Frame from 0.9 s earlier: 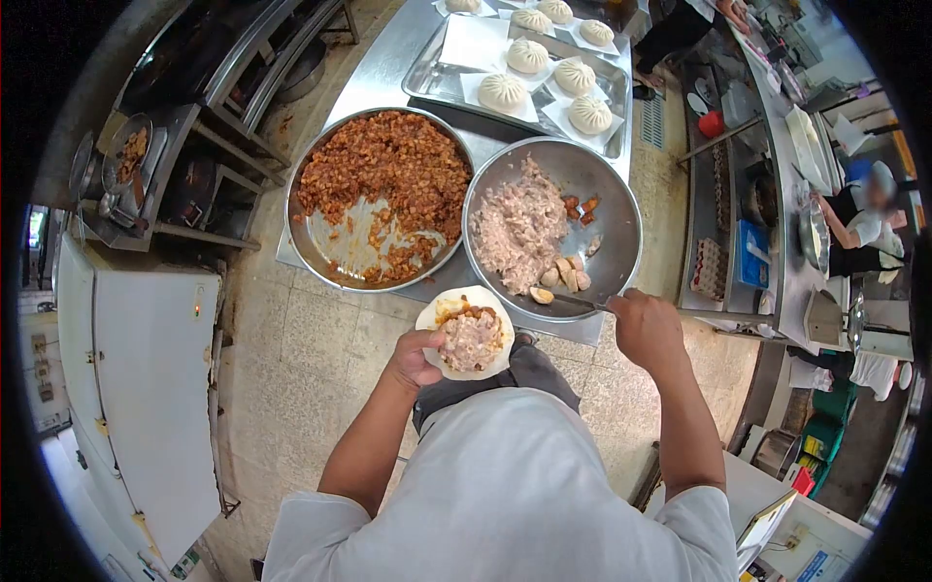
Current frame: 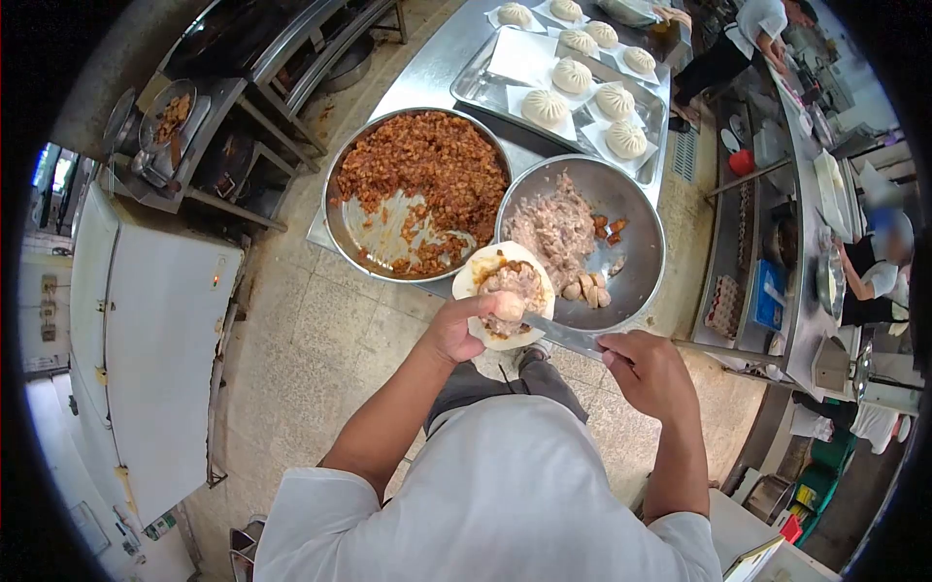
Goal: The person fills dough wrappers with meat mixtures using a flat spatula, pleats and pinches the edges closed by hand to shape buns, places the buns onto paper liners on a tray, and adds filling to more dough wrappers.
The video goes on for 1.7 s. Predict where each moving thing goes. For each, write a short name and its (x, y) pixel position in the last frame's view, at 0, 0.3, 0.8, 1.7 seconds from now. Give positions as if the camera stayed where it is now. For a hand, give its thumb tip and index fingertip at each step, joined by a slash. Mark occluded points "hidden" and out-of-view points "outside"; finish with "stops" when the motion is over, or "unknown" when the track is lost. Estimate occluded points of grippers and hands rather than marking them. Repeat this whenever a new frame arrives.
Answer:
round dough wrapper with meat filling: (504, 295) (491, 293) (461, 285) (487, 334)
flat metal spatula: (565, 336) (565, 311) (570, 279) (572, 321)
piece of boiled egg: (508, 306) (496, 290) (453, 279) (494, 348)
left hand: (485, 300)/(512, 274) (477, 288)/(498, 265) (423, 273)/(462, 253) (424, 313)/(501, 288)
right hand: (612, 357)/(607, 343) (623, 360)/(616, 337) (616, 344)/(607, 320) (543, 360)/(534, 351)

